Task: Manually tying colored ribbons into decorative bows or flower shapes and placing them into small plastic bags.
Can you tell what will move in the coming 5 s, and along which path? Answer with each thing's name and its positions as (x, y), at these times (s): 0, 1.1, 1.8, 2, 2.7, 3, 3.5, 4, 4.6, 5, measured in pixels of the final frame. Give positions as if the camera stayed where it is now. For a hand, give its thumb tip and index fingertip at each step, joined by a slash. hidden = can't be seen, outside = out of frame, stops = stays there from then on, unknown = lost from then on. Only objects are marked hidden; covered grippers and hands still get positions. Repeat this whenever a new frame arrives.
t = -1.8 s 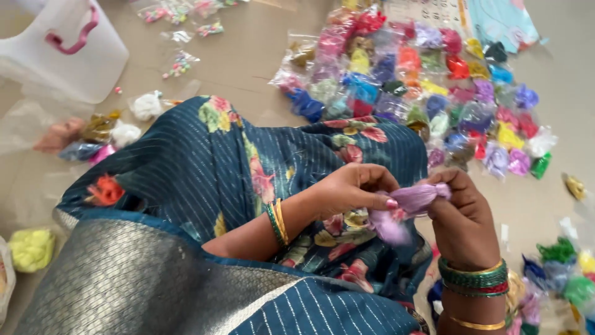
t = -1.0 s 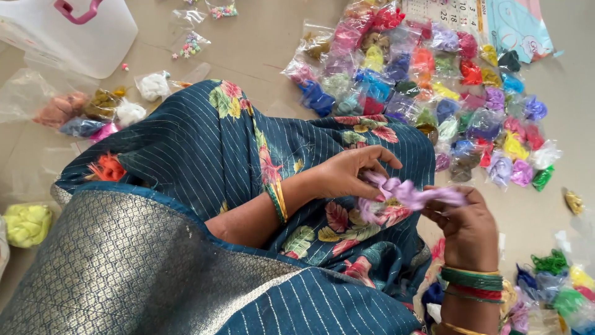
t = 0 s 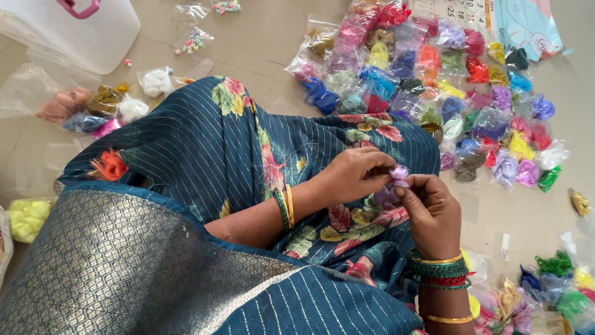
lavender thread skein: (395, 181) (391, 179) (390, 187) (390, 181) (386, 187) (380, 167) (411, 165) (398, 162) (373, 154) (357, 160)
left hand: (387, 178)/(393, 166) (386, 177)/(385, 170) (382, 171)/(385, 163) (384, 171)/(386, 170) (381, 182)/(383, 162) (362, 138)/(359, 119) (350, 117)/(392, 136) (356, 124)/(361, 123) (342, 100)/(348, 96) (315, 78)/(326, 93)
right hand: (402, 189)/(404, 183) (405, 191)/(409, 182) (405, 198)/(405, 187) (410, 195)/(416, 183) (401, 196)/(406, 185) (411, 198)/(422, 192) (472, 205)/(475, 203) (464, 218)/(464, 209) (406, 203)/(409, 188) (418, 198)/(409, 189)

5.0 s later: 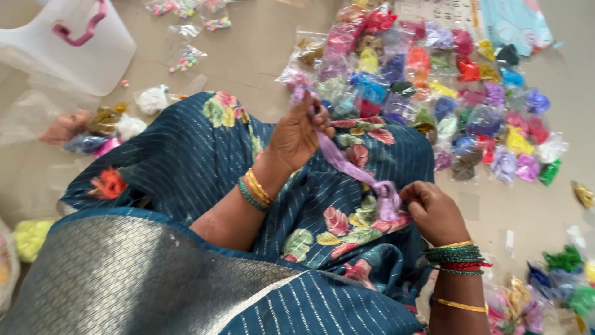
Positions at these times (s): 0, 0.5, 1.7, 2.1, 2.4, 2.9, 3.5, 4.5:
lavender thread skein: (349, 167) (353, 171) (372, 169) (371, 177) (366, 180) (349, 197) (357, 179) (363, 171)
left hand: (301, 91)/(313, 104) (351, 128)/(367, 122) (350, 143)/(350, 136) (369, 165)/(381, 158) (370, 166)/(375, 156) (361, 182)/(359, 175) (365, 167)/(367, 157) (361, 164)/(362, 155)
right hand: (413, 201)/(403, 193) (410, 183)/(416, 151) (397, 179)/(393, 163) (386, 177)/(388, 160) (386, 171)/(393, 159) (370, 181)/(371, 171) (372, 171)/(375, 162) (375, 172)/(377, 163)

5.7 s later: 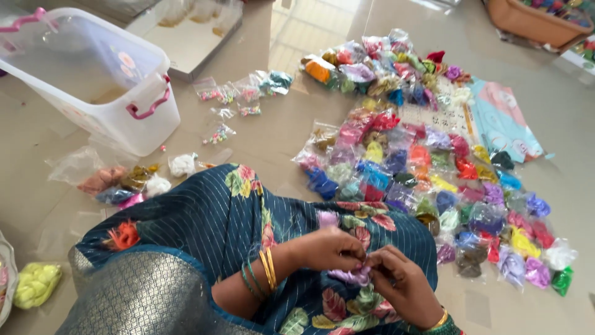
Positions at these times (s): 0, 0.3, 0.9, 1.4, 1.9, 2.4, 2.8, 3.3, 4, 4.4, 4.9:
lavender thread skein: (354, 274) (367, 254) (356, 259) (363, 249) (367, 244) (372, 238) (378, 234) (465, 285) (373, 228) (409, 241) (362, 216)
left hand: (357, 268)/(361, 261) (369, 247)/(366, 239) (361, 246)/(367, 241) (363, 231)/(365, 229) (363, 234)/(366, 226) (359, 218)/(360, 203) (362, 218)/(361, 204) (348, 240)/(351, 238) (356, 222)/(361, 222) (334, 195)/(340, 196) (346, 209)/(352, 205)
right hand: (373, 274)/(368, 267) (382, 255)/(382, 247) (374, 250)/(373, 238) (380, 249)/(377, 240) (383, 252)/(383, 243) (392, 242)/(398, 229) (424, 232)/(417, 229) outside (376, 238)/(384, 203) (506, 296)/(496, 276) (366, 226)/(364, 208)

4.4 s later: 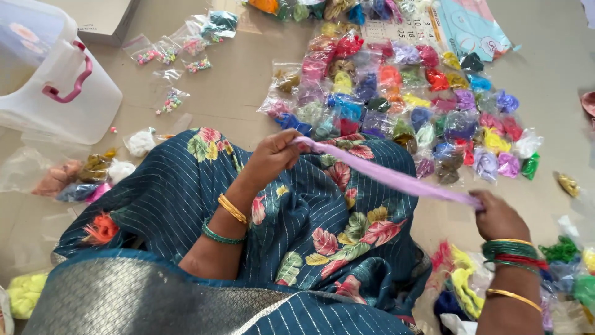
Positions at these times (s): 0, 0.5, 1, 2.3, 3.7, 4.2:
lavender thread skein: (386, 175) (333, 161) (352, 178) (337, 156) (326, 158) (348, 164)
left hand: (300, 145)/(307, 145) (314, 157)/(321, 152) (299, 134)/(311, 138) (288, 131)/(300, 136) (300, 131)/(319, 133) (278, 128)/(285, 131)
right hand: (483, 205)/(473, 189) (340, 170)/(335, 152) (449, 204)/(451, 187) (380, 165)/(374, 157) (350, 164)/(346, 129) (443, 191)/(431, 188)

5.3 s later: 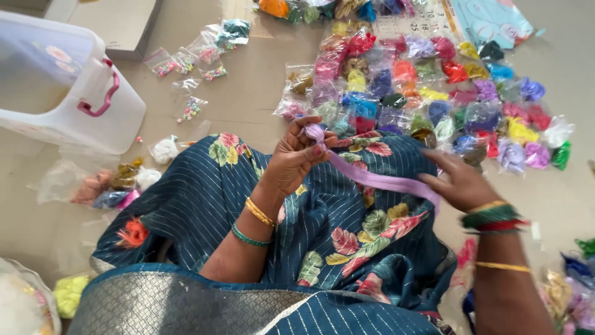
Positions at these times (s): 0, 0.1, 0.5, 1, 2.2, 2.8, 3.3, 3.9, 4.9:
lavender thread skein: (367, 178) (348, 164) (368, 159) (338, 156) (370, 152) (393, 169) (367, 170) (367, 146) (380, 168)
left hand: (318, 146)/(316, 118) (326, 149)/(326, 122) (303, 138)/(300, 113) (320, 147)/(319, 133) (311, 130)/(303, 130) (321, 140)/(312, 136) (315, 137)/(307, 133) (309, 126)/(302, 127) (319, 139)/(312, 137)
right hand: (424, 182)/(425, 153) (354, 171)/(354, 132) (445, 185)/(430, 177) (346, 164)/(340, 124) (454, 180)/(438, 171) (335, 158)/(331, 129) (449, 213)/(444, 195) (431, 162)/(424, 149) (465, 199)/(463, 188)

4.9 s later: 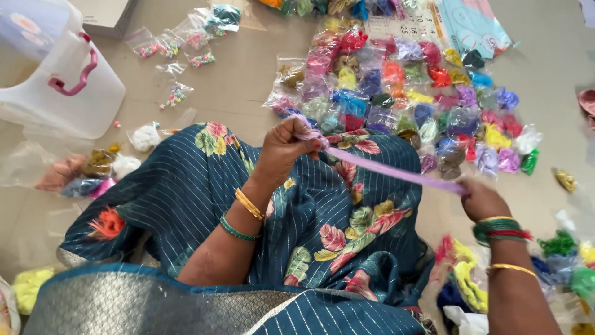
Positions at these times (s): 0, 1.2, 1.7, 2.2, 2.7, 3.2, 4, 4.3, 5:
lavender thread skein: (377, 167) (342, 160) (376, 161) (339, 147) (362, 166) (351, 147) (325, 141) (372, 159) (354, 146)
left hand: (315, 139)/(307, 136) (324, 146)/(319, 143) (306, 127)/(301, 126) (322, 140)/(317, 137) (307, 129)/(303, 126) (304, 129)/(298, 124) (304, 131)/(299, 126) (302, 132)/(298, 127) (298, 127)/(294, 123)
right hand: (461, 197)/(458, 186) (358, 167)/(358, 129) (462, 198)/(458, 195) (346, 166)/(331, 148) (450, 197)/(445, 179) (376, 146)/(366, 116) (332, 142)/(320, 118) (451, 182)/(448, 170) (385, 149)/(375, 139)

